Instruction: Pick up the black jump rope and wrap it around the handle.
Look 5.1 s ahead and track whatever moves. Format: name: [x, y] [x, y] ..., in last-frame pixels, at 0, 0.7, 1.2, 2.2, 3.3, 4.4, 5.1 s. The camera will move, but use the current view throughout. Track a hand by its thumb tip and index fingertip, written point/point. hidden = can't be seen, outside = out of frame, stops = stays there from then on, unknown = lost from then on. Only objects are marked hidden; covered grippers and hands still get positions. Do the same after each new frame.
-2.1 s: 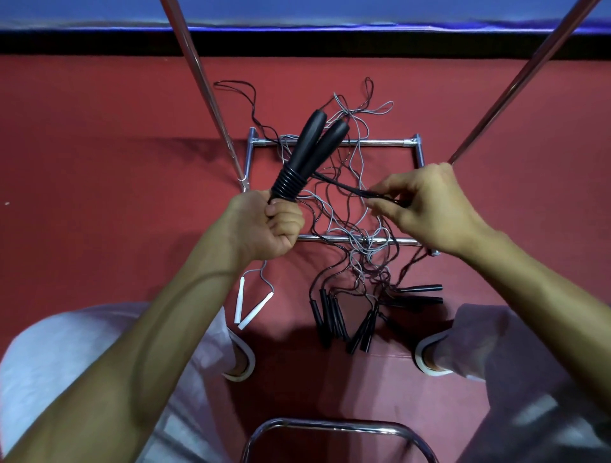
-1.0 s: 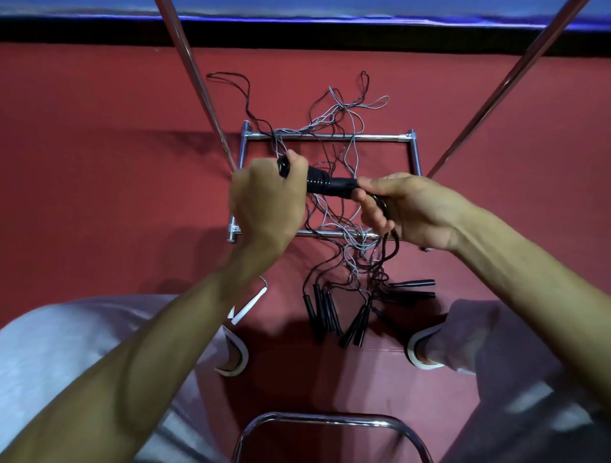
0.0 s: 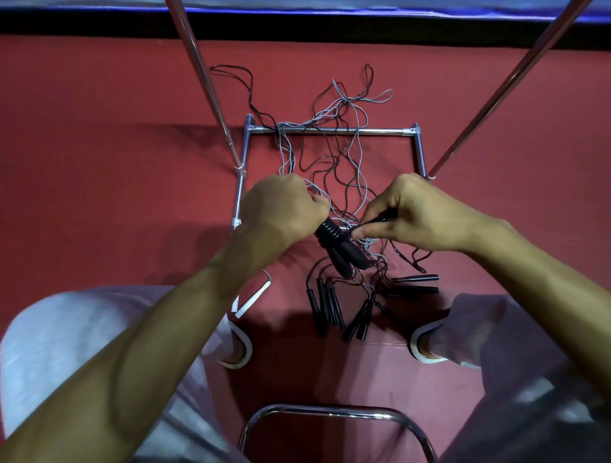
black jump rope with thick handles: [335, 241] [348, 213] [359, 211] [350, 234] [368, 226] [353, 204] [313, 170]
left hand: [315, 189]/[296, 205] [322, 178]/[299, 211] [330, 174]/[311, 213] [385, 261]/[373, 246] [374, 231]/[350, 230] [360, 206]/[357, 148] [307, 155]/[304, 182]
right hand: [352, 234]/[364, 236] [355, 204]/[367, 217] [356, 183]/[379, 213] [339, 205]/[369, 228] [370, 217]/[396, 220] [349, 226]/[368, 226] [363, 191]/[367, 186]

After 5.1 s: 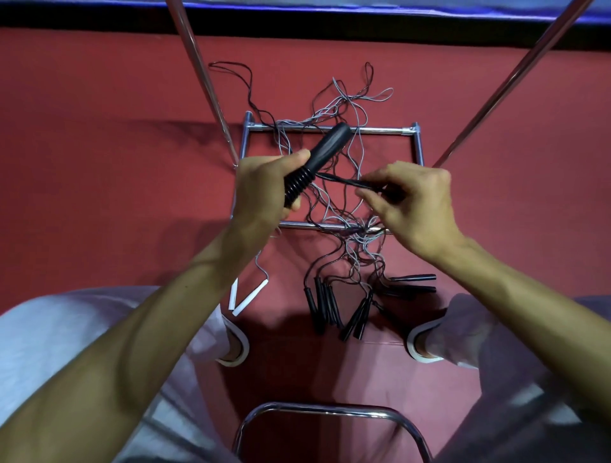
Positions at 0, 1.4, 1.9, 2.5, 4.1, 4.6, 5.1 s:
black jump rope with thick handles: [310, 168] [310, 168] [325, 177] [342, 205] [355, 214] [359, 211] [357, 205]
left hand: [305, 153]/[301, 180] [305, 150]/[301, 175] [321, 162]/[313, 193] [339, 195]/[321, 209] [371, 232]/[336, 237] [376, 228]/[354, 174] [373, 210]/[362, 195]
right hand: [360, 190]/[365, 185] [376, 174]/[365, 178] [365, 193]/[367, 220] [368, 202]/[369, 208] [356, 189]/[372, 212] unknown

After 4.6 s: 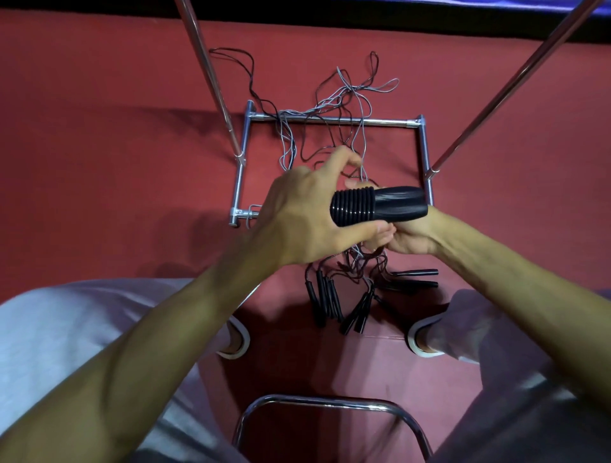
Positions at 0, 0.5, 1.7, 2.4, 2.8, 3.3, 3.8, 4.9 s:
black jump rope with thick handles: [368, 205] [364, 199] [306, 162] [316, 163] [324, 163] [336, 202] [336, 200] [365, 204]
left hand: [385, 223]/[363, 167] [382, 205]/[370, 189] [316, 137]/[306, 168] [324, 145]/[307, 177] [331, 148]/[300, 188] [360, 213]/[329, 212] [365, 208]/[332, 204] [372, 218]/[333, 233]

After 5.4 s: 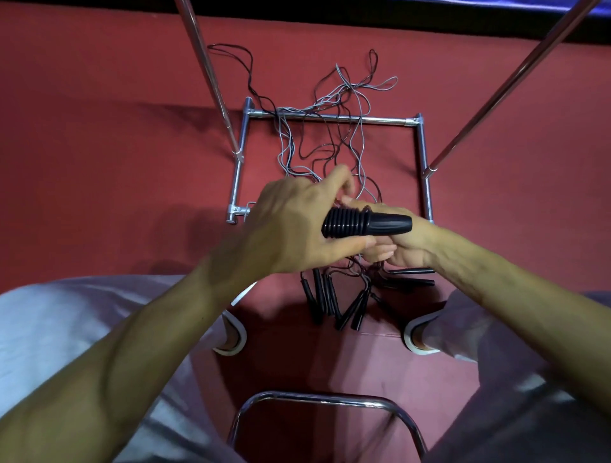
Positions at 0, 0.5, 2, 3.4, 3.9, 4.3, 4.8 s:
black jump rope with thick handles: [358, 222] [358, 211] [329, 172] [344, 188] [352, 206] [368, 224] [373, 226]
left hand: [372, 234]/[349, 194] [380, 217]/[374, 194] [338, 156]/[310, 194] [358, 196]/[333, 197] [374, 218]/[339, 210] [385, 238]/[331, 233] [388, 220]/[355, 245]

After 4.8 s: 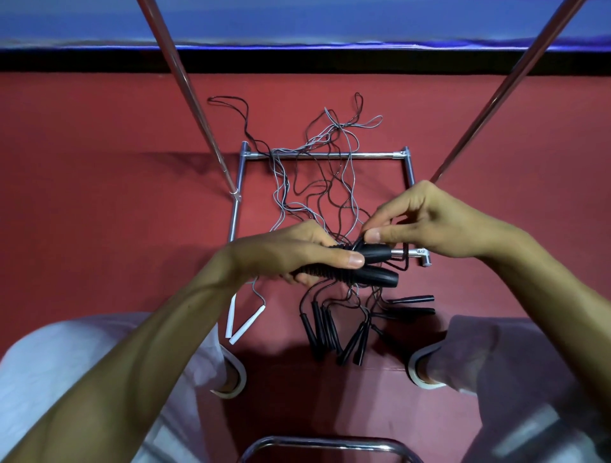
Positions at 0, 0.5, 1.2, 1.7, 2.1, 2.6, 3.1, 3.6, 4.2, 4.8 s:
black jump rope with thick handles: [349, 267] [350, 246] [347, 230] [348, 234] [330, 213] [331, 229] [327, 220] [305, 210] [304, 209] [327, 225]
left hand: [362, 261]/[331, 287] [362, 239]/[337, 276] [359, 236]/[318, 256] [355, 236]/[363, 195] [330, 189]/[342, 205] [350, 253]/[342, 238] [343, 226]/[336, 229] [314, 187]/[311, 218] [316, 193]/[310, 209] [338, 235]/[323, 227]
right hand: [368, 237]/[361, 238] [361, 212]/[378, 229] [350, 228]/[360, 239] [353, 253]/[369, 252] [365, 191]/[356, 226] [340, 217]/[354, 261] [339, 203]/[353, 258] [363, 214]/[368, 210] [350, 234]/[363, 235] [358, 224]/[353, 245]

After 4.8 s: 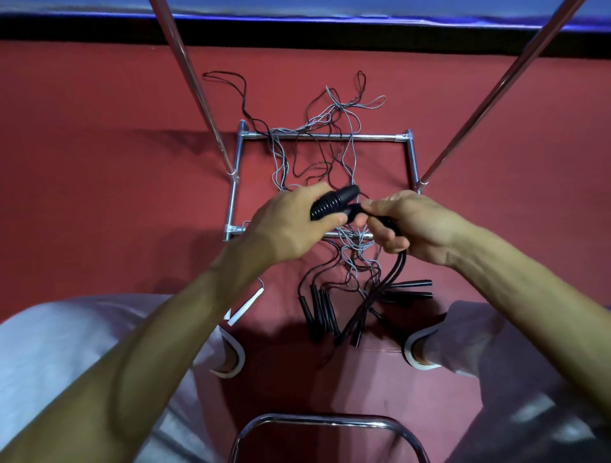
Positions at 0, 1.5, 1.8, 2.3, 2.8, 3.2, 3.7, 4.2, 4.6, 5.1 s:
black jump rope with thick handles: [331, 204] [343, 224] [344, 224] [353, 221] [320, 190] [299, 182] [307, 192] [330, 193] [332, 213] [326, 239]
left hand: [343, 215]/[327, 207] [364, 253]/[339, 253] [356, 247]/[341, 224] [366, 243]/[375, 205] [333, 173]/[345, 172] [311, 156]/[313, 182] [323, 171]/[326, 185] [345, 201]/[332, 184] [344, 220]/[333, 199] [335, 239]/[328, 236]
right hand: [364, 204]/[359, 226] [343, 192]/[364, 229] [355, 231]/[350, 232] [371, 232]/[367, 242] [361, 179]/[368, 209] [366, 190]/[375, 208] [366, 189]/[377, 212] [362, 207]/[371, 215] [354, 240]/[363, 241] [349, 243]/[367, 247]

